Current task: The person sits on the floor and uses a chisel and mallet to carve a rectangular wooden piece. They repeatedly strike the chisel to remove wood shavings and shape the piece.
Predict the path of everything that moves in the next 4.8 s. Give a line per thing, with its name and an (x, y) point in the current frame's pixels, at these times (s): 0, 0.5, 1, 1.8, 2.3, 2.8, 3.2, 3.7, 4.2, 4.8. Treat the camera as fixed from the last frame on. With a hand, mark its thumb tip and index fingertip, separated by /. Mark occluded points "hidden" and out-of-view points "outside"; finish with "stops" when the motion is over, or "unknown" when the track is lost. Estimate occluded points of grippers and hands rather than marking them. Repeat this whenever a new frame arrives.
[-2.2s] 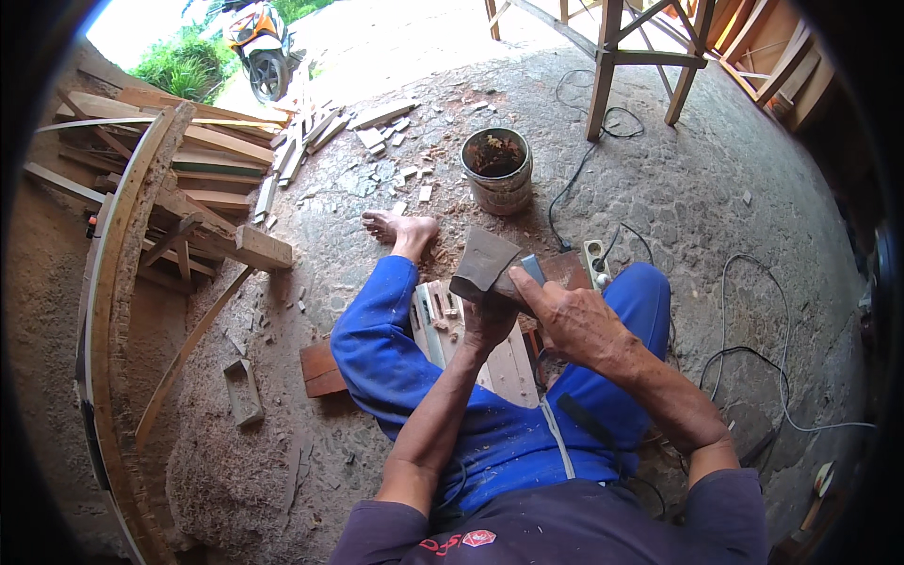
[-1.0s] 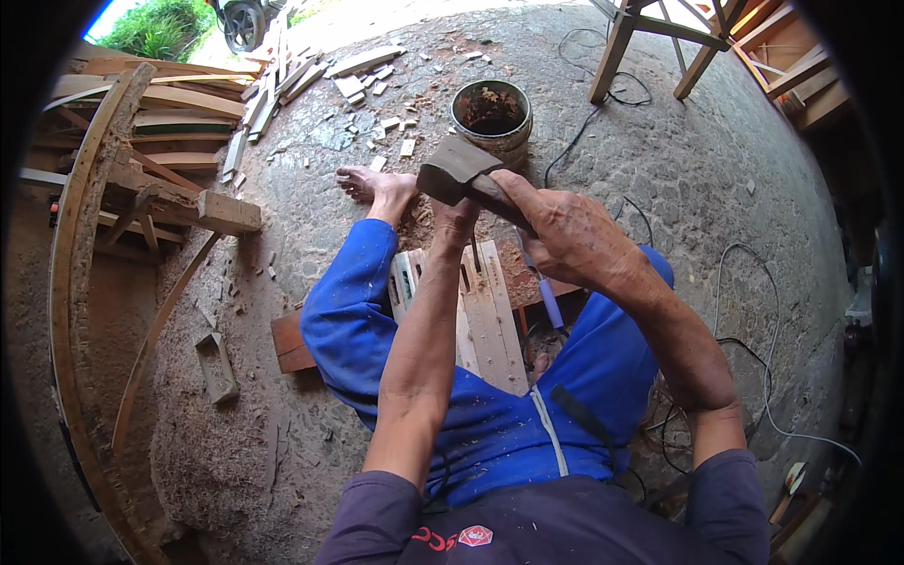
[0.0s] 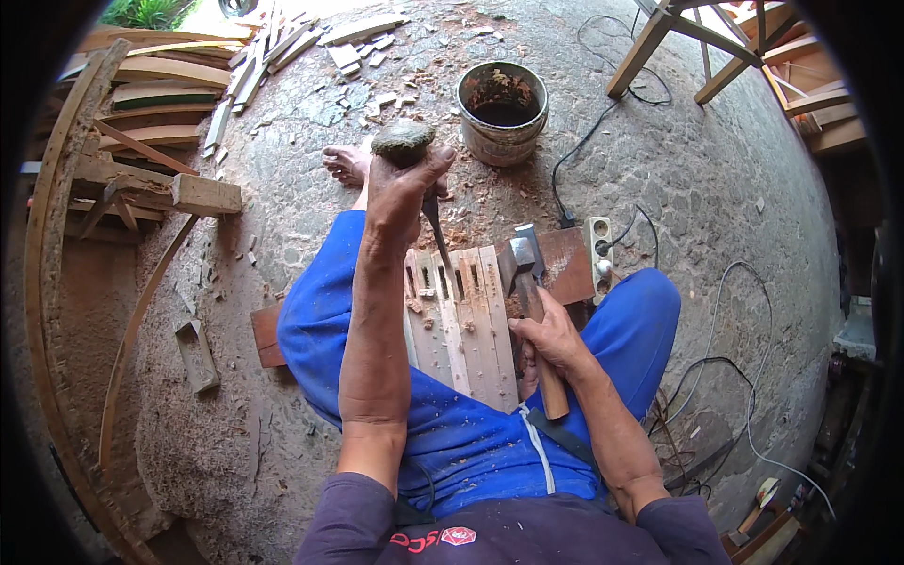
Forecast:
hatchet with wooden handle: (531, 297) (526, 300) (527, 300) (524, 301) (526, 300) (566, 229) (512, 232) (501, 220) (734, 131) (510, 238)
chisel with mushroomed wooden handle: (421, 191) (453, 195) (447, 207) (482, 175) (471, 196) (460, 213) (463, 247) (464, 257) (463, 205) hidden
left hand: (450, 156)/(436, 140) (491, 157)/(461, 144) (476, 155)/(464, 164) (510, 152)/(500, 156) (501, 155)/(492, 161) (493, 193)/(483, 193) (499, 193)/(492, 178) (504, 203)/(493, 180) (496, 192)/(487, 189) (504, 221)/(493, 206)
right hand: (514, 324)/(518, 289) (509, 321)/(511, 297) (509, 321)/(511, 298) (507, 318)/(512, 300) (510, 317)/(514, 301) (560, 286)/(585, 207) (549, 278)/(534, 211) (551, 272)/(531, 209) (636, 169)/(718, 79) (552, 293)/(538, 230)

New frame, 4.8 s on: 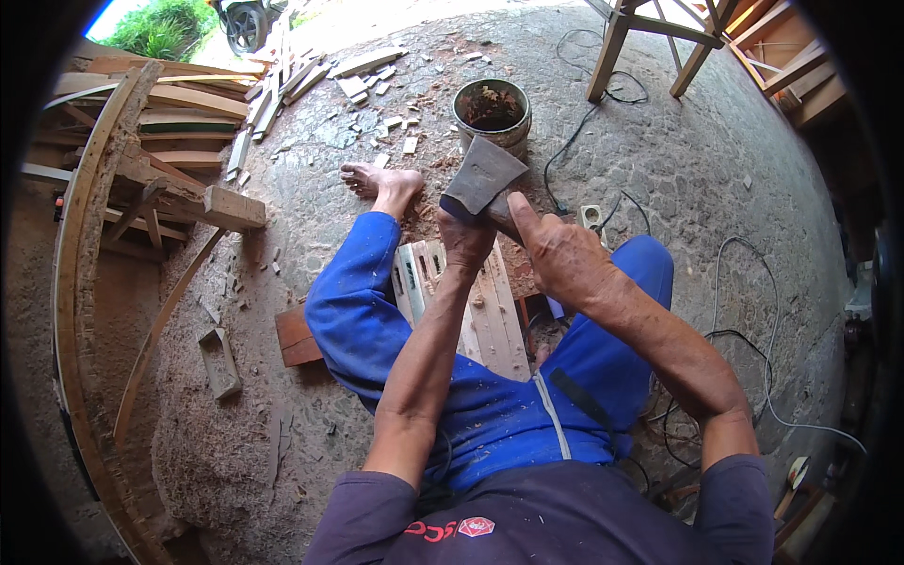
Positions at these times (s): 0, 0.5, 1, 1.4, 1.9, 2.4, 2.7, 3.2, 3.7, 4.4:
hatchet with wooden handle: (500, 205) (493, 186) (555, 272) (537, 264) (545, 265) (554, 245) (526, 218) (632, 167) (777, 138) (511, 242)
chisel with mushroomed wooden handle: hidden hidden (460, 219) (447, 203) (438, 212) (471, 222) (470, 223) (469, 223) (467, 223) hidden
left hand: (498, 203)/(488, 191) (493, 172)/(483, 163) (479, 171)/(471, 183) (481, 184)/(459, 174) (448, 193)/(436, 180) (501, 213)/(487, 208) (501, 220)/(496, 208) (499, 216)/(491, 212) (489, 216)/(485, 214) (504, 232)/(489, 220)
right hand: (541, 249)/(521, 195) (543, 213)/(515, 173) (543, 297)/(549, 265) (523, 286)/(525, 256) (529, 287)/(533, 256) (542, 276)/(557, 219) (541, 276)/(557, 194) (568, 235)/(603, 151) (612, 156)/(717, 70) (546, 283)/(529, 230)

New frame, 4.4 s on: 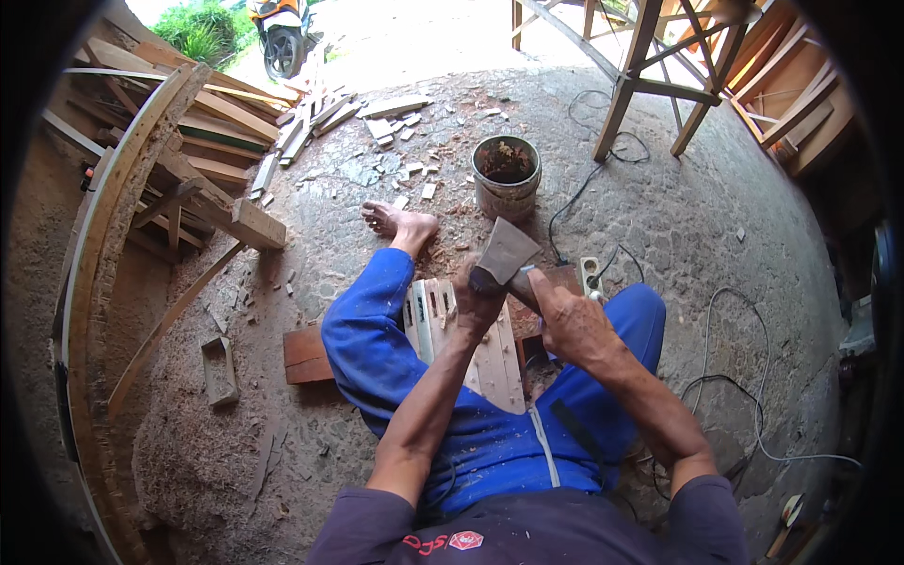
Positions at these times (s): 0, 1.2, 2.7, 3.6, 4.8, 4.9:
hatchet with wooden handle: (518, 280) (497, 204) (545, 234) (565, 255) (567, 287) (570, 281)
chisel with mushroomed wooden handle: hidden (480, 257) (474, 245) (463, 235) (456, 259) (474, 256)
left hand: (512, 272)/(499, 261) (493, 195)/(492, 194) (479, 211)/(478, 217) (490, 246)/(476, 219) (484, 235)/(476, 244) (505, 245)/(495, 253)
right hand: (548, 318)/(535, 269) (537, 216)/(517, 199) (557, 256)/(547, 220) (547, 270)/(554, 260) (545, 298)/(553, 287) (549, 294)/(555, 277)

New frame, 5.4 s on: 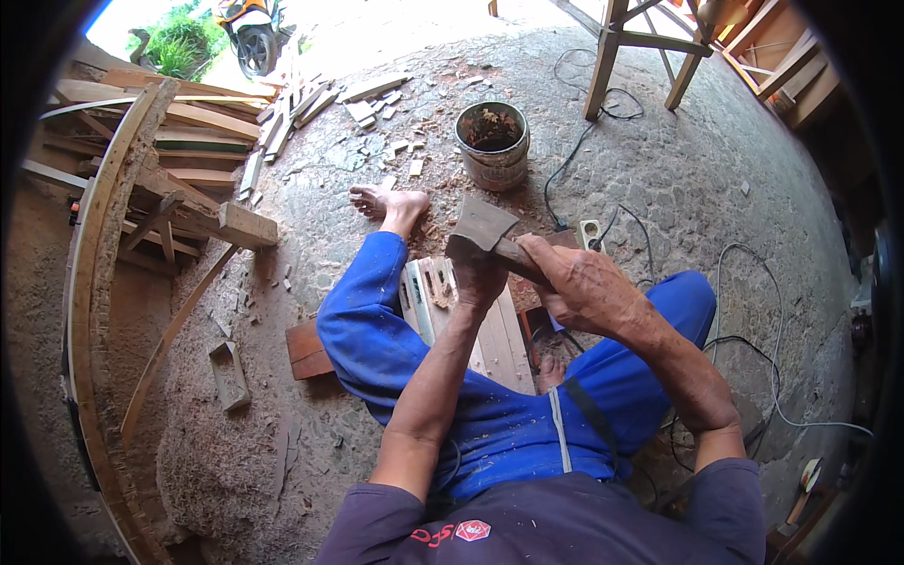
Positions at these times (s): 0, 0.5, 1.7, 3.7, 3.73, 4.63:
hatchet with wooden handle: (508, 254) (523, 259) (579, 274) (547, 298) (547, 297) (540, 292)
chisel with mushroomed wooden handle: hidden hidden (482, 265) (563, 248) stops
blue-handled chisel: (557, 319) (557, 319) (557, 319) (424, 205) (425, 202) (446, 196)
left hand: (507, 239)/(498, 230) (514, 252)/(505, 241) (511, 243)/(490, 249) (460, 196)/(452, 199) (462, 196)/(455, 197) (483, 187)/(472, 205)
right hand: (544, 287)/(526, 241) (555, 290)/(538, 244) (561, 293)/(565, 271) (532, 302)/(539, 296) (532, 302)/(539, 296) (524, 298)/(533, 292)

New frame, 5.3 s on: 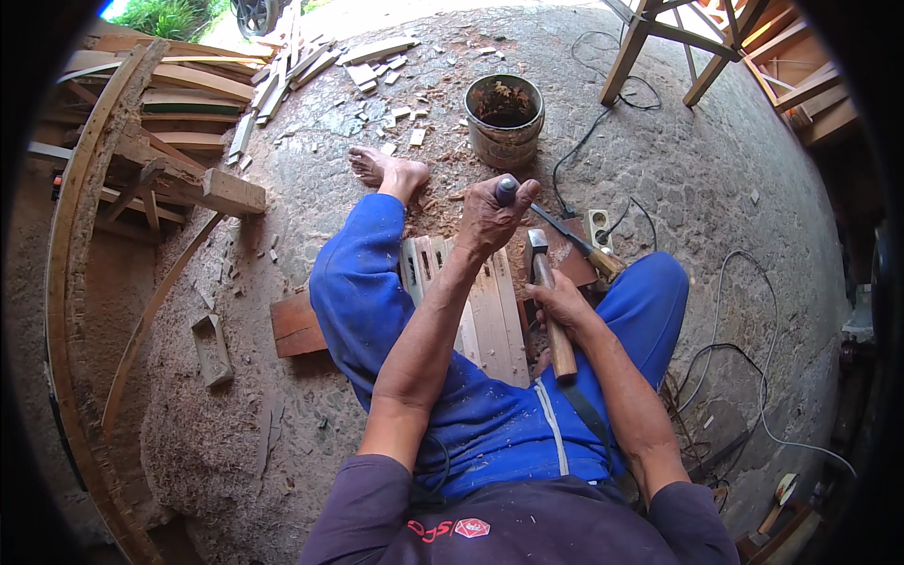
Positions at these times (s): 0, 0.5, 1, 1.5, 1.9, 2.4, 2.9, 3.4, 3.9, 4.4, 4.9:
hatchet with wooden handle: (545, 282) (544, 282) (552, 274) (536, 164) (554, 116) (550, 256) (568, 270) (554, 189) (579, 271) stops
blue-handled chisel: (504, 195) (490, 186) (494, 192) (474, 198) (472, 208) (480, 206) (490, 205) (485, 229) (477, 179) (461, 204) (455, 208)
left hand: (537, 184)/(514, 206) (515, 171)/(501, 195) (517, 180)/(504, 199) (498, 187)/(489, 201) (502, 198)/(488, 222) (505, 198)/(491, 222) (516, 192)/(501, 214) (508, 217)/(500, 229) (505, 173)/(490, 180) (486, 180)/(477, 214) (478, 187)/(474, 216)
right hand: (528, 289)/(533, 279) (527, 291)/(532, 280) (534, 283)/(538, 268) (558, 222)/(553, 160) (545, 190)/(563, 98) (533, 284)/(539, 236) (546, 288)/(554, 251) (561, 257)/(560, 190) (559, 289)/(563, 262) (561, 279)/(567, 263) (560, 280)/(565, 264)

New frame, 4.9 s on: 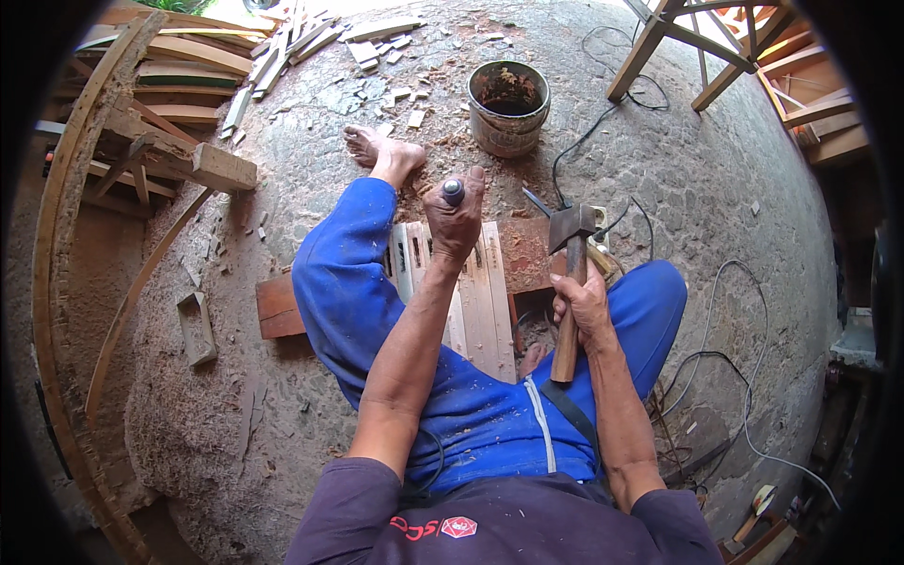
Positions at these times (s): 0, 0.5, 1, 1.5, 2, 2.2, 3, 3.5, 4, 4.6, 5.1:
hatchet with wooden handle: (576, 264) (517, 194) (484, 190) (555, 217) (498, 196) (504, 232) (576, 251) (558, 257) (519, 159) (553, 256) (531, 228)
blue-handled chisel: (452, 194) (448, 197) (449, 200) (450, 204) (449, 204) (449, 203) (448, 202) (452, 206) (463, 205) (455, 203) (484, 225)
left hand: (478, 174)/(471, 204) (476, 180)/(469, 199) (490, 196)/(489, 186) (474, 186)/(467, 216) (491, 200)/(484, 208) (490, 201)/(489, 197) (477, 182)/(467, 214) (478, 186)/(469, 216) (490, 190)/(481, 210) (485, 186)/(473, 216) (507, 205)/(496, 225)
right hand: (555, 276)/(561, 259) (536, 241)/(532, 176) (535, 231)/(502, 174) (526, 256)/(538, 195) (533, 252)/(516, 189) (537, 258)/(512, 207) (547, 278)/(558, 227) (532, 290)/(545, 236) (531, 222)/(523, 150) (542, 284)/(550, 233) (532, 273)/(536, 209)

